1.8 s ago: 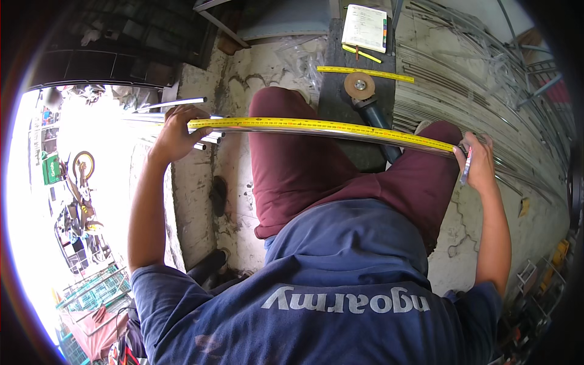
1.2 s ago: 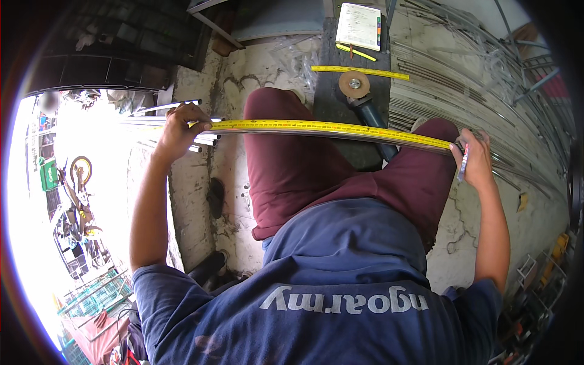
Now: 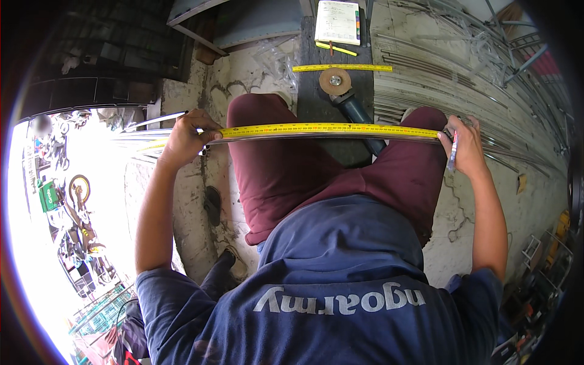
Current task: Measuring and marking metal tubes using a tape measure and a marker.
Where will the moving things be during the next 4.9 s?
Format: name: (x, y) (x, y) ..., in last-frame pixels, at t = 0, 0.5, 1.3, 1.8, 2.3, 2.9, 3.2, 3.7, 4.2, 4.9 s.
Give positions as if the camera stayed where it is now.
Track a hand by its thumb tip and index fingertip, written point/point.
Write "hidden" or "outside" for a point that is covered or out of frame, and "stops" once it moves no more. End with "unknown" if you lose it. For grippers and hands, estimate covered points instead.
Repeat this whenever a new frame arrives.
yellow tape measure: (319, 128) (319, 128) (321, 128) (322, 127) (322, 127) (321, 128) (321, 127) (300, 128) (294, 128) (322, 127)
long shiny metal tube: (319, 136) (319, 136) (321, 136) (321, 136) (321, 135) (321, 136) (321, 135) (301, 136) (298, 135) (322, 136)
left hand: (218, 135)/(218, 128) (219, 136)/(218, 127) (218, 136)/(218, 128) (217, 135)/(219, 128) (218, 136)/(219, 128) (219, 136)/(219, 127) (221, 137)/(220, 127) (185, 141)/(181, 134) (175, 142)/(172, 135) (217, 138)/(215, 127)

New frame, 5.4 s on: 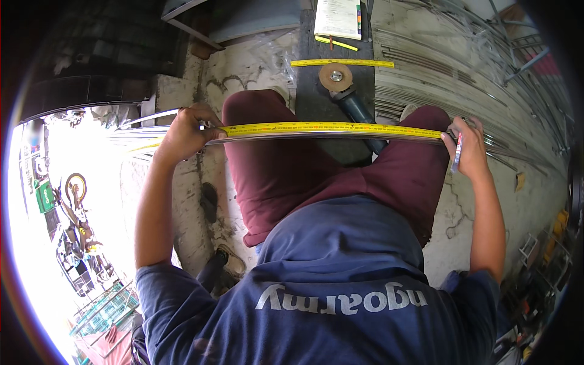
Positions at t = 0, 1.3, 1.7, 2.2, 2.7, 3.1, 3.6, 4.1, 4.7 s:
yellow tape measure: (321, 127) (354, 127) (362, 126) (258, 121) (251, 121) (277, 122) (261, 121) (265, 121) (265, 126)
long shiny metal tube: (321, 135) (355, 135) (361, 135) (269, 129) (247, 129) (283, 130) (268, 129) (276, 128) (274, 130)
white marker pen: (457, 152) (454, 152) (452, 153) (457, 148) (451, 152) (443, 149) (432, 141) stops
left hand: (222, 136)/(219, 125) (247, 130)/(246, 123) (353, 130)/(350, 116) (397, 134)/(385, 134) (368, 133)/(354, 137) (251, 133)/(249, 138) (226, 132)/(228, 131) (232, 130)/(228, 119) (230, 132)/(226, 126)
right hand: (446, 134)/(455, 133) (445, 135)/(454, 133) (445, 135)/(452, 131) (452, 132)/(455, 122) (446, 135)/(450, 129) (434, 131)/(440, 128) (423, 121)/(430, 119) stops

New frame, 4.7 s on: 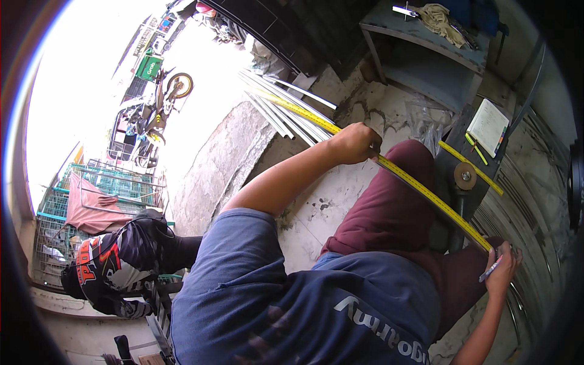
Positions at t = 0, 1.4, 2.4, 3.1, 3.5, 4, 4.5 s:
white marker pen: (491, 267) (496, 277) (494, 283) (483, 275) (480, 256) (486, 256) (487, 256)
right hand: (496, 249)/(500, 251) (502, 256)/(507, 256) (500, 263)/(507, 261) (488, 259)/(498, 250) (480, 243)/(489, 240) stops

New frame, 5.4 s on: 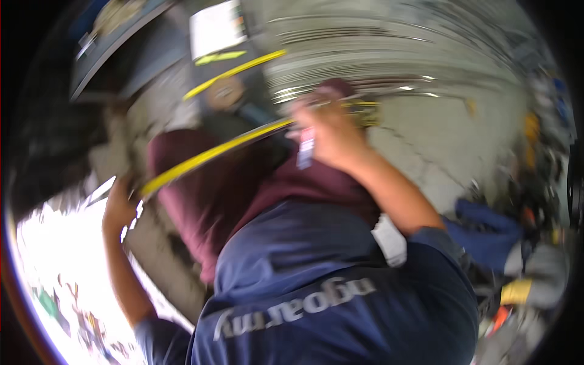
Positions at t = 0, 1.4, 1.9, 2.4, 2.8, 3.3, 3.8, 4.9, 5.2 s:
yellow tape measure: (228, 146) (209, 149) (210, 148) (212, 147) (225, 140) (233, 136) (225, 141) (194, 154) (221, 141)
long shiny metal tube: (246, 144) (227, 149) (227, 148) (227, 149) (239, 142) (243, 141) (231, 147) (196, 163) (230, 144)
white marker pen: (307, 146) (313, 119) (314, 118) (315, 117) (324, 110) (331, 109) (333, 109) (356, 106) (369, 100)
left hand: (137, 192)/(132, 173) (145, 189)/(134, 187) (146, 189)/(135, 186) (149, 189)/(140, 182) (164, 179)/(156, 167) (220, 148)/(214, 136) (261, 135)/(267, 105) (168, 179)/(174, 155) (156, 185)/(157, 156)
right hand: (296, 133)/(296, 113) (292, 115)/(308, 102) (293, 115)/(304, 101) (292, 114)/(309, 101) (305, 110)/(319, 95) (311, 111)/(327, 93) (315, 111)/(323, 95) (353, 112)/(348, 89) (371, 102)/(368, 84)

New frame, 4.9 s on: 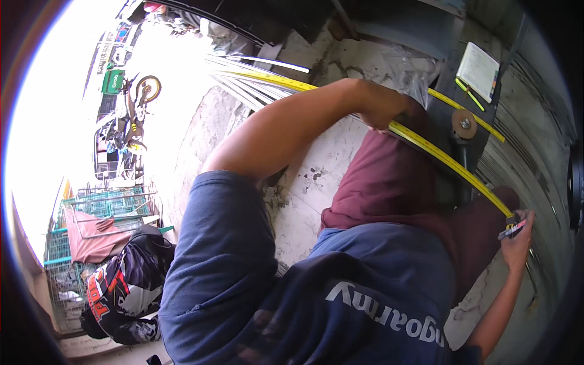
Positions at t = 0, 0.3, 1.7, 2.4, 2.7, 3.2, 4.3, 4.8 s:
yellow tape measure: (415, 139) (443, 155) (451, 163) (447, 160) (448, 160) (447, 159) (449, 161) (452, 162)
long shiny metal tube: (415, 147) (439, 162) (457, 174) stops
white marker pen: (513, 228) (517, 232) (486, 214) (493, 212) stops
left hand: (384, 130)/(402, 122) (370, 122)/(388, 106) (367, 120)/(374, 109) (368, 123)/(376, 113) (372, 122)/(379, 113) (371, 126)/(377, 113) (376, 127)/(378, 118) (389, 133)/(389, 124)
right hand: (508, 230)/(520, 214) (516, 234)/(526, 222) (488, 191)/(495, 193) stops

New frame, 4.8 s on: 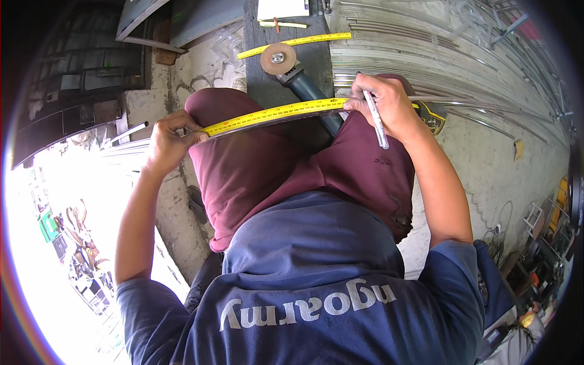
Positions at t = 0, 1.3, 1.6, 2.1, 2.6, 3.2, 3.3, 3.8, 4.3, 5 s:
yellow tape measure: (276, 112) (296, 108) (301, 108) (311, 106) (313, 106) (313, 107) (314, 106) (231, 124) stops
long shiny metal tube: (292, 118) (305, 115) (310, 114) (317, 114) (318, 113) (321, 113) (322, 113) (315, 116) stops
white marker pen: (375, 117) (376, 118) (375, 117) (374, 119) (426, 121) (421, 112) (425, 102) (455, 316) (458, 279) (457, 231)
left hand: (204, 137)/(198, 131) (283, 115)/(269, 107) (292, 115)/(279, 107) (302, 112)/(291, 105) (301, 111)/(290, 105) (302, 112)/(291, 105) (299, 112)/(290, 105) (300, 114)/(294, 107) (305, 113)/(301, 105) (306, 107)/(301, 99)
right hand: (346, 104)/(362, 97) (350, 105)/(364, 94) (350, 104)/(363, 96) (351, 106)/(361, 95) (414, 109)/(385, 98) (386, 108)/(388, 105) (401, 112)/(399, 110) (417, 317)/(416, 338) (421, 324)/(418, 330) (447, 319)/(442, 258)

